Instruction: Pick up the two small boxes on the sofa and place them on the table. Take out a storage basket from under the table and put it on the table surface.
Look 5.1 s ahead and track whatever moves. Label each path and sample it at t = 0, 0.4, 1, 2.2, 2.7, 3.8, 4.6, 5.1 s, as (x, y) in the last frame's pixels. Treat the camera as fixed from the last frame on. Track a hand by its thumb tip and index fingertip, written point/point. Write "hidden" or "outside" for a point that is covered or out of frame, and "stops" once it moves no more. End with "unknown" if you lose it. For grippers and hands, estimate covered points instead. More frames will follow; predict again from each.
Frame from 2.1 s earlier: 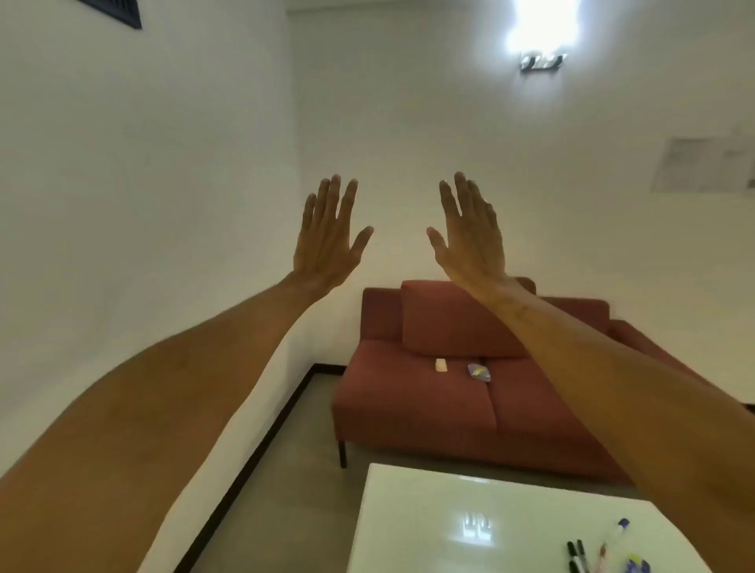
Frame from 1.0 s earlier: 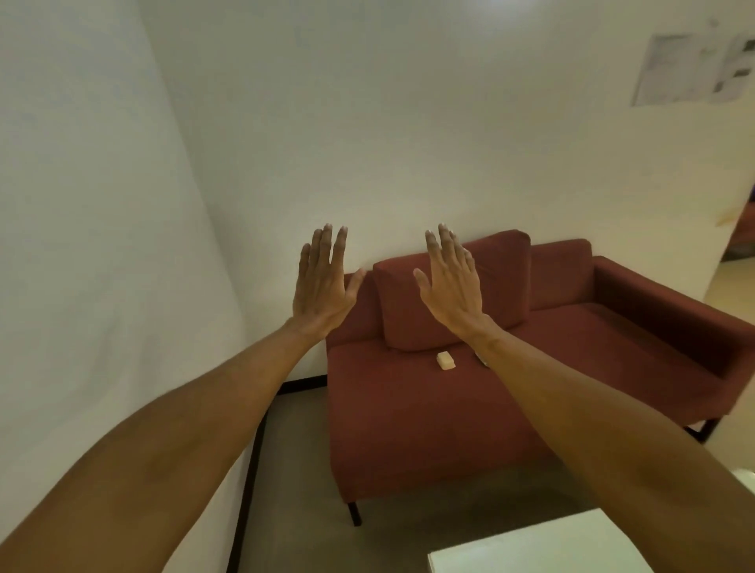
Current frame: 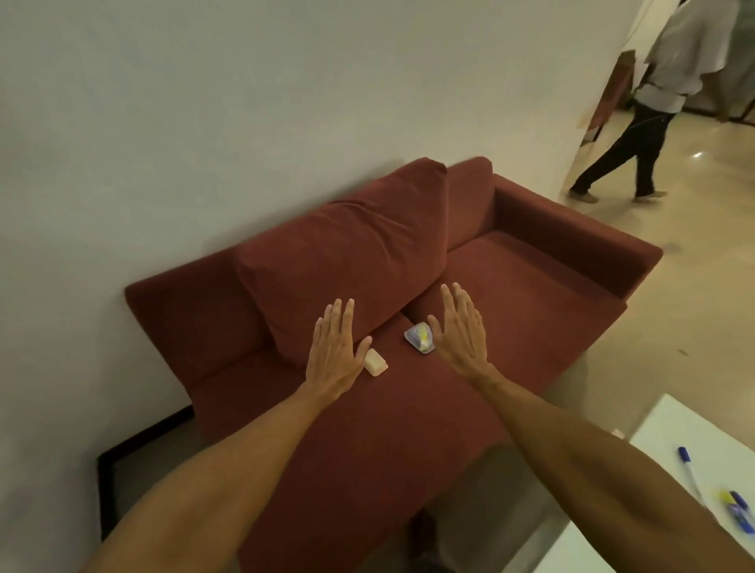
small pink-lidded box: (375, 363) (375, 363) (379, 361) (619, 497) (667, 535) (635, 506) stops
square box with dark blue lid: (421, 338) (421, 338) (418, 336) (684, 557) outside (678, 564) stops
left hand: (368, 336)/(348, 300) (394, 343)/(377, 319) (383, 370)/(377, 350) (623, 510)/(624, 490) (685, 551)/(674, 529) (633, 497)/(625, 489) outside/(693, 570) outside
right hand: (432, 317)/(448, 288) (434, 326)/(441, 306) (416, 351)/(422, 324) (652, 540)/(708, 570) outside outside outside outside

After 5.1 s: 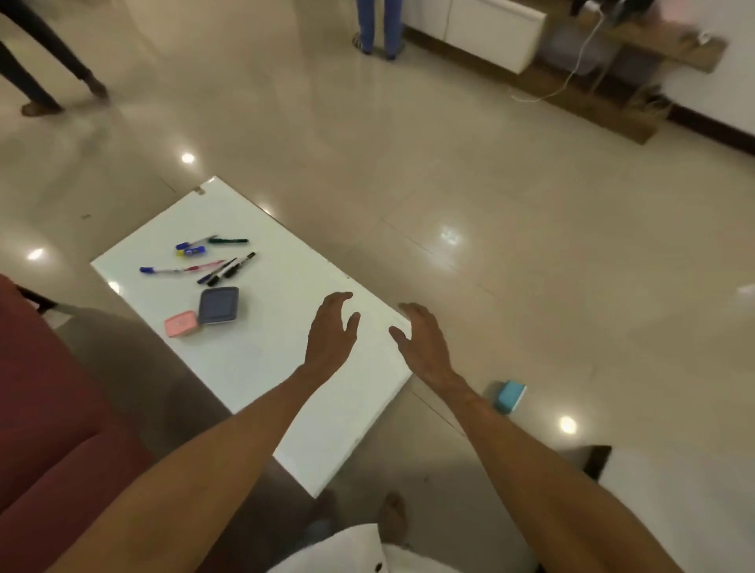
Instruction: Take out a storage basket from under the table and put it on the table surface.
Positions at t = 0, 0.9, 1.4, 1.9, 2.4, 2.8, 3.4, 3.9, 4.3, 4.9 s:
gray perforated storage basket: hidden hidden hidden hidden hidden (371, 323) (375, 326) (404, 277) (406, 260) (339, 316)
pink compartment pen holder: hidden hidden hidden hidden hidden hidden (392, 342) (426, 283) (433, 261) (372, 316)
left hand: (354, 313)/(349, 295) (422, 196)/(411, 185) (411, 155)/(388, 164) (406, 208)/(391, 218) (417, 255)/(413, 271) (401, 327)/(404, 342) (404, 344)/(402, 348) (448, 278)/(446, 287) (456, 253)/(455, 265) (402, 306)/(399, 316)
right hand: (394, 328)/(402, 305) (470, 176)/(467, 161) (419, 127)/(402, 119) (390, 170)/(368, 172) (381, 232)/(369, 239) (358, 300)/(344, 302) (350, 303)/(345, 305) (389, 240)/(383, 243) (388, 216)/(380, 220) (328, 255)/(320, 260)

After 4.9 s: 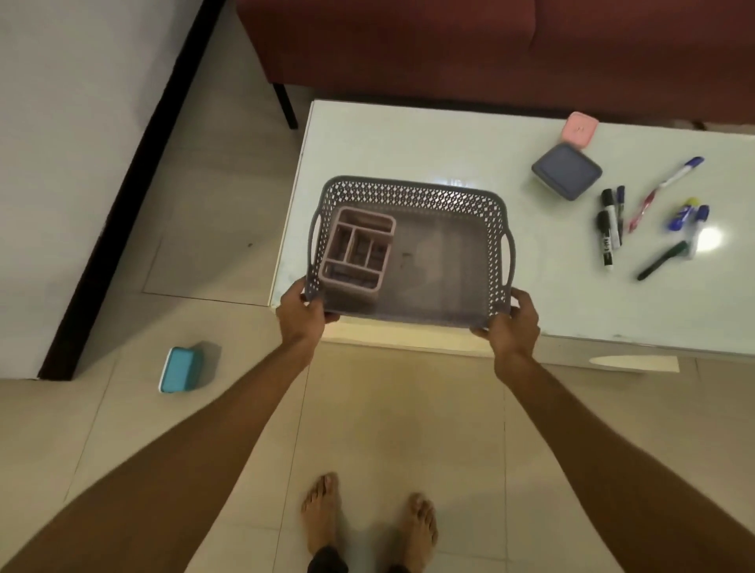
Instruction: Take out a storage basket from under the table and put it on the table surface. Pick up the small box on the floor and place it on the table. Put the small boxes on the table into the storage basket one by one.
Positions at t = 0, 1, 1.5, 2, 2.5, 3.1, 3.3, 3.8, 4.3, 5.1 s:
teal box with white lid: (179, 370) (179, 370) (179, 370) (178, 374) (130, 323) (388, 219) (528, 247) (596, 241) (579, 237) (581, 236)
gray perforated storage basket: (410, 253) (408, 227) stops
pink compartment pen holder: (357, 252) (378, 210) stops
left hand: (323, 294)/(320, 282) (196, 366)/(189, 349) (101, 379)/(112, 385) (154, 378)/(168, 387) (112, 333)/(102, 327) (362, 221)/(344, 187) (504, 258)/(491, 215) (568, 250)/(559, 219) (550, 227)/(541, 204) (543, 169)/(539, 163)
right hand: (497, 306)/(501, 290) (289, 345)/(296, 325) (140, 348)/(160, 338) (162, 347)/(182, 343) (142, 309)/(148, 303) (422, 239)/(428, 224) (571, 272)/(573, 255) (637, 265)/(635, 252) (620, 243)/(628, 230) (603, 168)/(595, 160)

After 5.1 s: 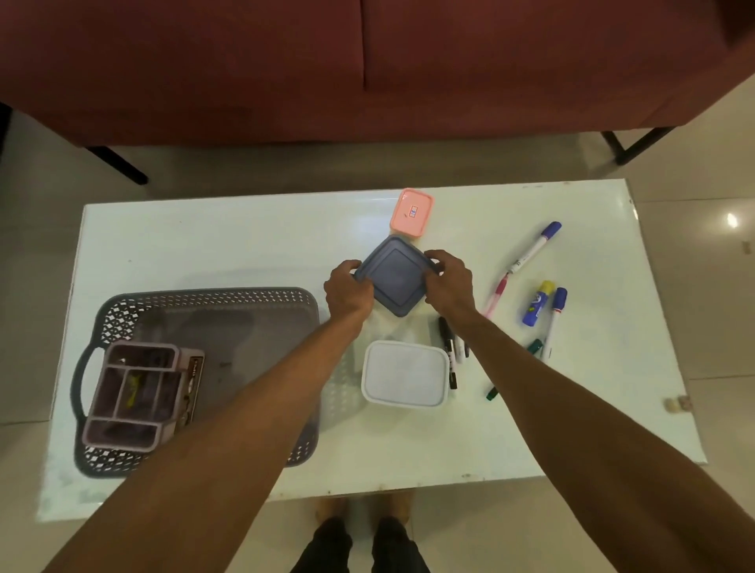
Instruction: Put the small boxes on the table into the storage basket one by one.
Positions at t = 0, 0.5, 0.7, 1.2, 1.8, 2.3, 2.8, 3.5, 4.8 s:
small pink-lidded box: (412, 214) (412, 214) (412, 214) (412, 214) (412, 214) (412, 214) (370, 237) (158, 319) (155, 323)
square box with dark blue lid: (398, 275) (280, 313) (259, 335) (266, 341) stops
pink compartment pen holder: (142, 396) (142, 396) (142, 396) (142, 396) (142, 396) (142, 396) (142, 396) (142, 396) (129, 404)
left hand: (364, 281)/(364, 267) (247, 342)/(236, 326) (230, 366)/(216, 353) (248, 376)/(240, 362) (276, 309)/(270, 288) (403, 228)/(379, 229) (347, 247)/(349, 230) (122, 319)/(125, 302) (45, 364)/(67, 357)
right hand: (432, 272)/(428, 255) (328, 297)/(319, 277) (301, 316)/(290, 297) (294, 362)/(290, 339) (348, 294)/(348, 274) (419, 208)/(434, 181) (397, 229)/(398, 225) (175, 327)/(174, 321) (145, 363)/(151, 352)

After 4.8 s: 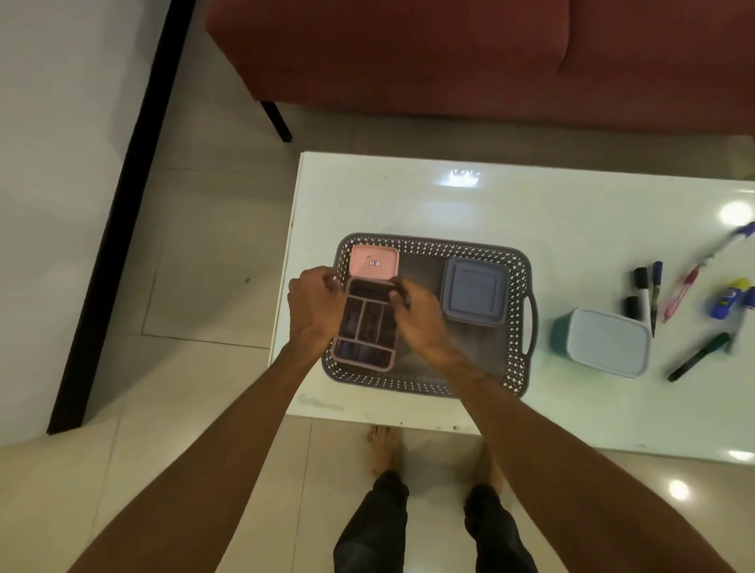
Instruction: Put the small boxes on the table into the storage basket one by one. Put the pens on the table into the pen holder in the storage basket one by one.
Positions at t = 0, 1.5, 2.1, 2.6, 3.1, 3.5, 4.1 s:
teal box with white lid: (605, 343) (615, 337) (499, 350) (474, 354) stops
left hand: (330, 278)/(338, 276) (594, 338)/(577, 309) (464, 364)/(456, 331) (453, 369)/(437, 340) (531, 355)/(519, 320) (655, 349)/(647, 318) (643, 336)/(622, 323)
right hand: (390, 292)/(386, 285) (640, 348)/(654, 334) (530, 353)/(544, 329) (488, 372)/(514, 340) (578, 352)/(580, 338) (674, 328)/(673, 317) (644, 307)/(647, 298)

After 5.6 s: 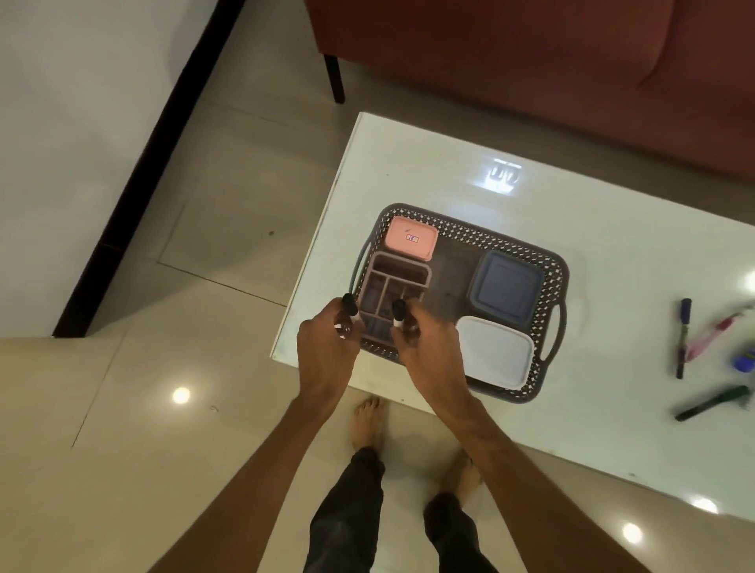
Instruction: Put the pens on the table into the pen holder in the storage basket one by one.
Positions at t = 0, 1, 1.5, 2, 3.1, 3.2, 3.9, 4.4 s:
blue-capped white marker: outside outside outside outside (608, 282) (549, 267) (373, 236) (377, 255)
blue-capped white marker: outside outside outside outside (678, 317) (621, 302) (432, 250) (424, 268)
left hand: (365, 317)/(361, 311) (624, 327)/(615, 287) (722, 349)/(717, 328) outside (634, 294)/(629, 283) (573, 279)/(563, 266) (390, 246)/(378, 237) (384, 262)/(374, 250)
right hand: (391, 330)/(394, 311) (623, 335)/(639, 319) outside outside (688, 316)/(697, 301) (625, 305)/(636, 287) (423, 263)/(433, 239) (420, 276)/(427, 254)

